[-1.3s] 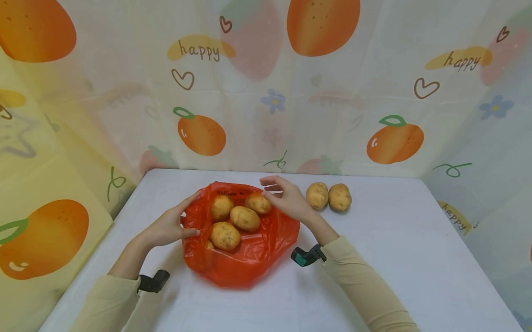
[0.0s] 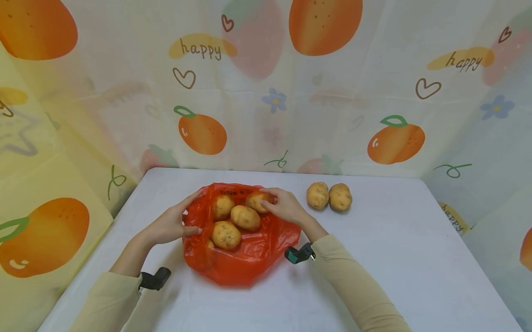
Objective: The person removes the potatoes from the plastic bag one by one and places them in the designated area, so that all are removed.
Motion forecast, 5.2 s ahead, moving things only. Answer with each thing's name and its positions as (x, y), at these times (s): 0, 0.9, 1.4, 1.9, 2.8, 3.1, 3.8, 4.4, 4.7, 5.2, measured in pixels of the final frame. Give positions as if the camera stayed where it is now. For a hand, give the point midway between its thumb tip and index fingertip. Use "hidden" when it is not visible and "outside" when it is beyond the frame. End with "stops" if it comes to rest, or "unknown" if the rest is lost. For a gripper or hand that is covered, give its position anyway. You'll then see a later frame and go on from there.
right hand: (256, 197) (259, 195) (259, 195) (259, 195) (257, 197) (258, 198) (259, 198) (262, 196) (264, 195) (267, 195)

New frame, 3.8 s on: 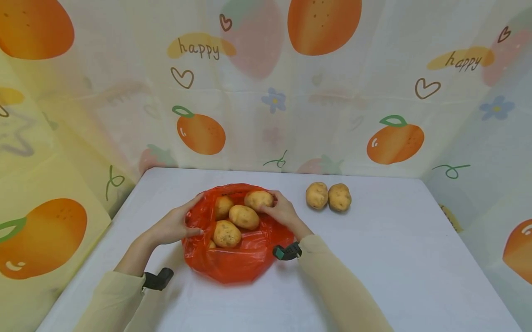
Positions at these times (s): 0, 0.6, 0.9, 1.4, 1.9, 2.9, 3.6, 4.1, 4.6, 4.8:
yellow potato: (259, 200) (262, 198) (263, 196) (267, 196) (275, 193) (313, 190) (349, 188) (363, 190) (368, 194) (367, 195)
right hand: (259, 198) (261, 197) (263, 195) (267, 195) (275, 194) (313, 192) (349, 190) (363, 193) (368, 196) (368, 197)

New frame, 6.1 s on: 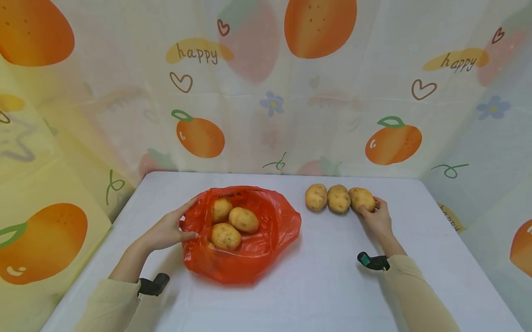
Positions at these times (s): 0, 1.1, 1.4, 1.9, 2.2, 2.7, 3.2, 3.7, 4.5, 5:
right hand: (362, 201) (361, 199) (361, 200) (361, 199) (364, 197) (365, 192) (353, 186) (334, 184) (297, 186) (273, 194)

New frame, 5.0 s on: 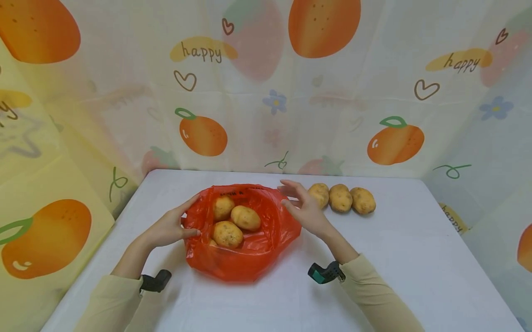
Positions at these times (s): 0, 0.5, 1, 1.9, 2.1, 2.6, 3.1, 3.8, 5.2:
right hand: (276, 192) (262, 202) (254, 207) (244, 210) (244, 212) (244, 212) (241, 213) (241, 213) (243, 205)

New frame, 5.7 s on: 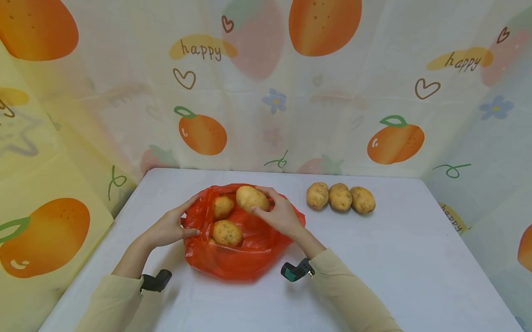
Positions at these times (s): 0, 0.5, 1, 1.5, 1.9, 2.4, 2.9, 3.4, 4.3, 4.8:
yellow potato: (252, 199) (267, 193) (287, 187) (302, 189) (310, 196) (317, 202) (320, 210) (321, 216) (324, 219) (324, 220)
right hand: (248, 198) (265, 191) (284, 186) (298, 188) (305, 194) (312, 199) (315, 207) (316, 213) stops

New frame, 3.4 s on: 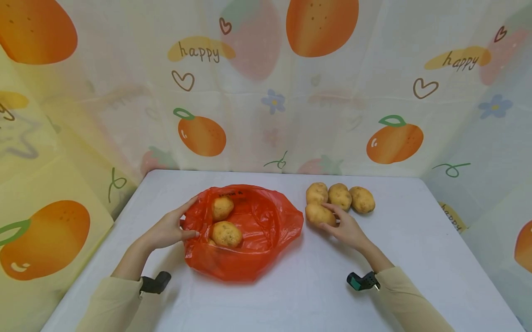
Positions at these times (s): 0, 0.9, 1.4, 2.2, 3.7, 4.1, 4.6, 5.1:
right hand: (315, 214) (318, 217) (317, 217) (316, 215) (318, 207) (311, 202) (297, 199) (277, 203)

